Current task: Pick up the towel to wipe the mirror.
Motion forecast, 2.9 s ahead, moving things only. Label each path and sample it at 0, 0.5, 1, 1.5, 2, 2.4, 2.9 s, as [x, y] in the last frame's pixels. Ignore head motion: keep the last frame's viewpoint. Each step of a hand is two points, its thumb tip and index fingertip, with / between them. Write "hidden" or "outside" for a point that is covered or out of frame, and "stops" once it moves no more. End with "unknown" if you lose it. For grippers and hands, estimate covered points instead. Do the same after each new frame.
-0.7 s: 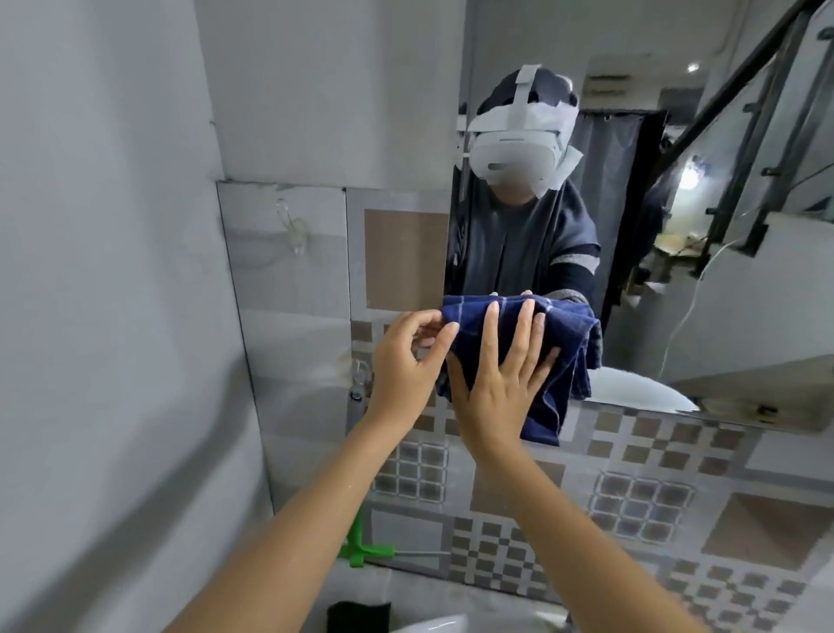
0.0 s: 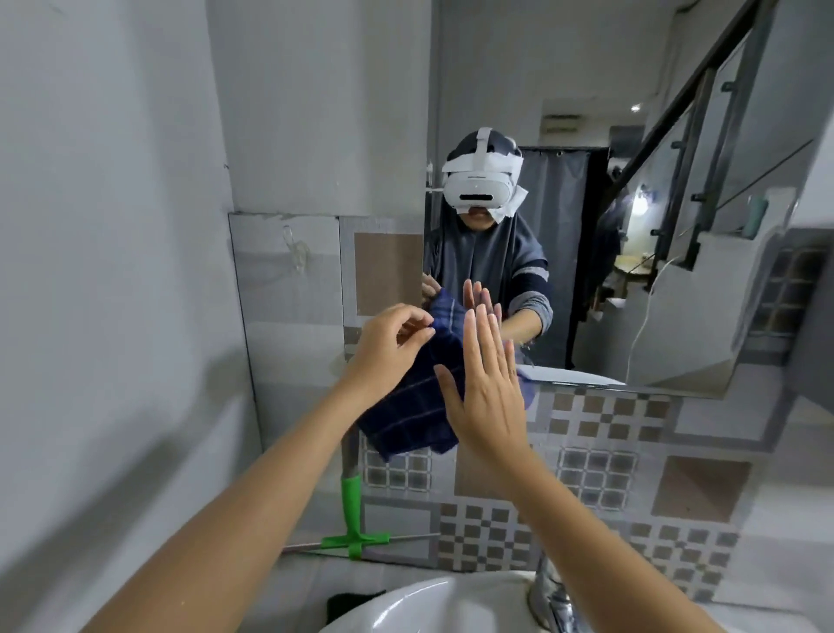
dark blue plaid towel: [424, 392] [341, 484] [360, 485] [292, 285] [285, 293] stops
left hand: [433, 326]/[434, 319] [339, 399]/[352, 397] [318, 430]/[323, 419] [260, 221]/[271, 211] [260, 231]/[270, 221] [269, 232]/[274, 223] [269, 241]/[273, 240]
right hand: [441, 361]/[472, 310] [370, 415]/[357, 402] [350, 372]/[334, 373] [327, 211]/[315, 209] [319, 231]/[306, 231] [318, 236]/[306, 234] [312, 246]/[300, 243]

